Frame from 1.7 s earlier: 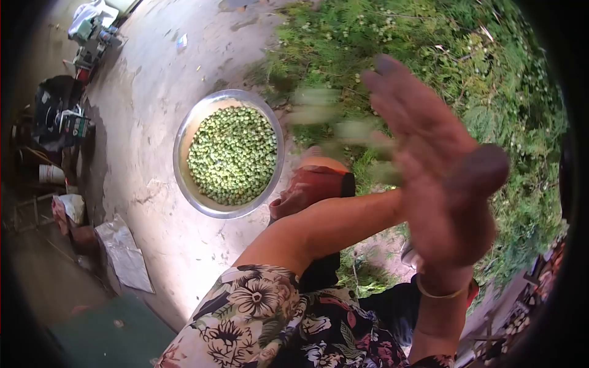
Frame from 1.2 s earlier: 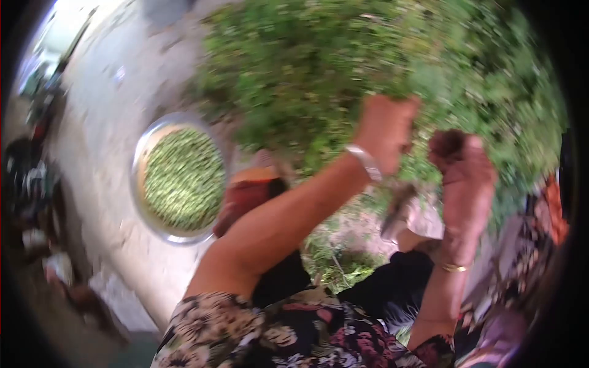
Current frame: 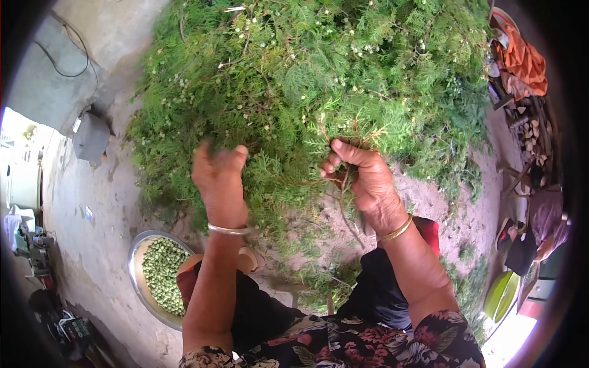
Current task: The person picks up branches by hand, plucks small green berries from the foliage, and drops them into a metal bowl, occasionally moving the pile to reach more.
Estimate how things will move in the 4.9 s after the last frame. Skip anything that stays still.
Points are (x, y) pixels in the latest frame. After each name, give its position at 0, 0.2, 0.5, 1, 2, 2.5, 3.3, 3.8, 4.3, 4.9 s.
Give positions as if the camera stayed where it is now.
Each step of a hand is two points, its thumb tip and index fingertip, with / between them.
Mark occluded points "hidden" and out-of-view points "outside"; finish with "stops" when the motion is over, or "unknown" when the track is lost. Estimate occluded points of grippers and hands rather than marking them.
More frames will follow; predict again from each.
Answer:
cypress branch with long brown stem: (341, 166) (336, 166) (329, 172) (335, 171) (321, 176) (313, 199) (335, 178) (330, 178) (341, 176) (323, 195)
handful of green berries: hidden hidden hidden (244, 152) hidden hidden (233, 153) (261, 176) (299, 182) (165, 181)
left hand: (247, 153)/(243, 148) (263, 150)/(264, 133) (288, 165)/(290, 144) (251, 151)/(250, 143) (292, 169)/(299, 160) (294, 185)/(308, 167) (224, 150)/(241, 144) (253, 162)/(265, 163) (293, 170)/(299, 172) (157, 175)/(163, 171)
right hand: (336, 142)/(329, 146) (326, 154)/(322, 157) (316, 167)/(316, 172) (322, 162)/(330, 175) (304, 198)/(312, 204) (294, 227)/(297, 226) (359, 131)/(324, 152) (323, 169)/(319, 170) (318, 171)/(316, 177) (324, 227)/(325, 216)

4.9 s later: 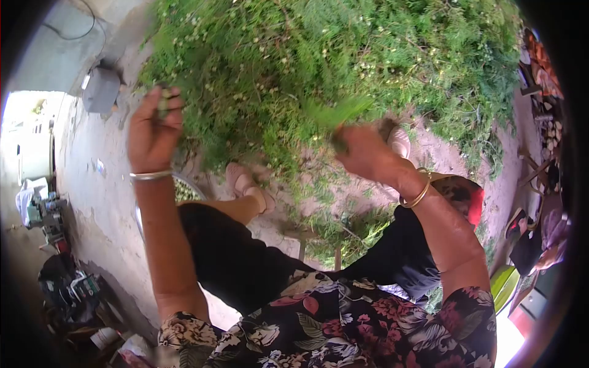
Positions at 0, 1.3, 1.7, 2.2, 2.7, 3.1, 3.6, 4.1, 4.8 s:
small forked cypress sprig: hidden hidden (302, 161) (332, 70) (323, 48) (316, 53) (329, 47) (316, 68) (310, 72)
handful of green berries: hidden hidden hidden hidden hidden hidden (271, 77) (278, 88) (290, 107)
left hand: (156, 95)/(163, 91) (279, 175)/(270, 176) (298, 162)/(296, 164) (321, 92)/(320, 96) (308, 72)/(315, 67) (301, 76)/(305, 69) (264, 63)/(281, 72) (266, 60)/(270, 67) (297, 67)/(308, 72)
right hand: (342, 160)/(344, 149) (367, 154)/(366, 128) (365, 144)/(370, 131) (341, 105)/(343, 90) (330, 78)/(326, 79) (323, 88)/(325, 87) (340, 79)/(339, 84) (333, 105)/(334, 107) (326, 108)/(327, 113)

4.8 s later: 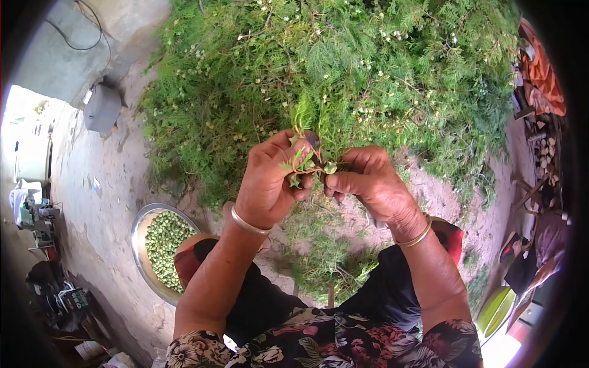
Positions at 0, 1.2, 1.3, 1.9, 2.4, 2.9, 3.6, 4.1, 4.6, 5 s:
small forked cypress sprig: (315, 143) (317, 143) (320, 141) (316, 149) (316, 235) hidden hidden hidden hidden hidden
handful of green berries: (294, 179) (236, 149) (260, 148) (256, 152) (253, 155) hidden hidden hidden hidden hidden
tiny cypress tip with berry: hidden hidden hidden hidden hidden hidden hidden hidden (292, 208) (348, 189)
left hand: (304, 140)/(314, 143) (250, 128)/(260, 126) (249, 128)/(269, 124) (317, 171)/(316, 169) (245, 145)/(252, 136) (144, 250)/(135, 238) (255, 212)/(254, 211) (259, 220)/(257, 218) (291, 199)/(292, 199) (351, 194)/(353, 186)
right hand: (328, 179)/(328, 182) (331, 178)/(335, 182) (335, 171)/(337, 175) (330, 175)/(330, 175) (357, 227)/(352, 218) (355, 219)/(353, 209) (366, 220)/(351, 204) (362, 227)/(346, 205) (364, 215)/(350, 192) (362, 205)/(357, 193)

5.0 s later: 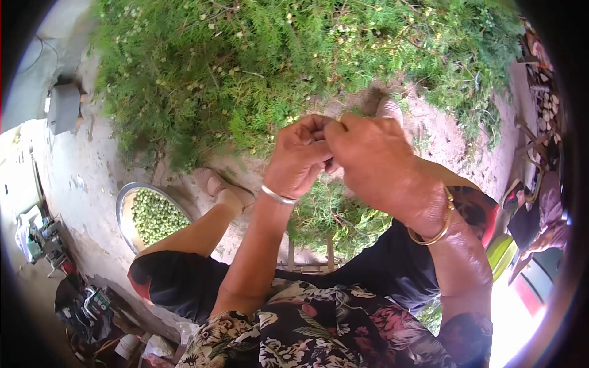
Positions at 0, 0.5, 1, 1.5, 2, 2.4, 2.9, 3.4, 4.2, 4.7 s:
tiny cypress tip with berry: (329, 134) (324, 152) hidden hidden hidden hidden hidden hidden hidden hidden
fan-shaped cypress sprig: hidden hidden hidden (248, 132) (265, 113) (277, 111) (269, 121) (247, 117) hidden hidden
left hand: (334, 143)/(336, 129) (313, 143)/(323, 137) (248, 153)/(247, 156) (257, 149)/(250, 151) (246, 132)/(247, 127) (264, 150)/(265, 136) (226, 128)/(250, 109) (164, 119)/(169, 106) (152, 166)/(155, 155) (277, 146)/(271, 135)
right hand: (353, 158)/(343, 141) (336, 147)/(337, 147) (323, 183)/(322, 177) (333, 174)/(333, 169) (334, 156)/(345, 154) (320, 155)/(327, 171) (335, 168)/(341, 172) (345, 158)/(354, 161) (370, 179)/(363, 159) (372, 185)/(362, 138)

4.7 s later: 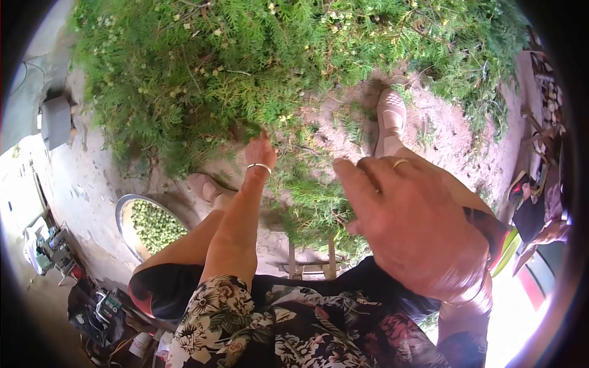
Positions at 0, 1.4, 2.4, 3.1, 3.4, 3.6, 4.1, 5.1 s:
short cypress sprig with berries: hidden hidden hidden (280, 109) (296, 126) (324, 155) (339, 197) (329, 192)
handful of green berries: hidden hidden hidden hidden hidden hidden (279, 203) (119, 244)
left hand: (271, 147)/(263, 136) (290, 201)/(244, 158) (269, 132)/(269, 129) (286, 115)/(279, 106) (287, 125)/(281, 104) (316, 162)/(321, 135) (257, 179)/(292, 144) (289, 177)/(285, 164)
right hand: (368, 222)/(357, 167) (350, 184)/(363, 184) (345, 279)/(348, 275) (354, 232)/(354, 206) (340, 189)/(369, 177) (329, 197)/(358, 187) (361, 234)/(378, 249) (354, 207)/(364, 216)

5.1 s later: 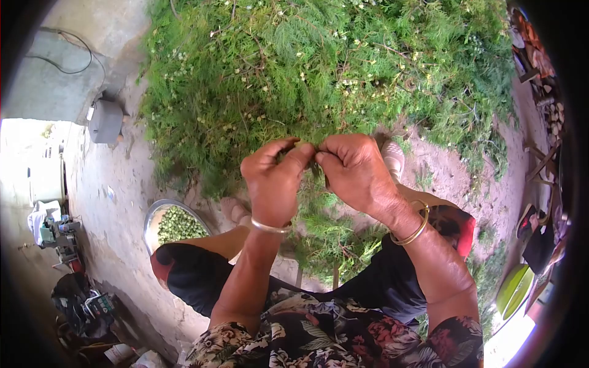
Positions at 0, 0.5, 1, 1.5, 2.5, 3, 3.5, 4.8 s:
handful of green berries: (175, 197) (146, 208) hidden hidden hidden hidden hidden hidden
broad leafy cypress branch: hidden hidden hidden hidden hidden (299, 172) (258, 127) (281, 168)
left hand: (298, 145)/(297, 141) (140, 192)/(142, 191) (149, 222)/(145, 221) (280, 164)/(283, 144) (274, 146)/(255, 139) (294, 176)/(292, 176) (269, 169)/(267, 162) (272, 180)/(267, 168)
right hand: (326, 159)/(331, 165) (327, 237)/(326, 235) (334, 218)/(330, 208) (335, 218)/(333, 206) (335, 222)/(328, 203) (337, 220)/(334, 203) (282, 167)/(307, 142) (280, 168)/(274, 181)

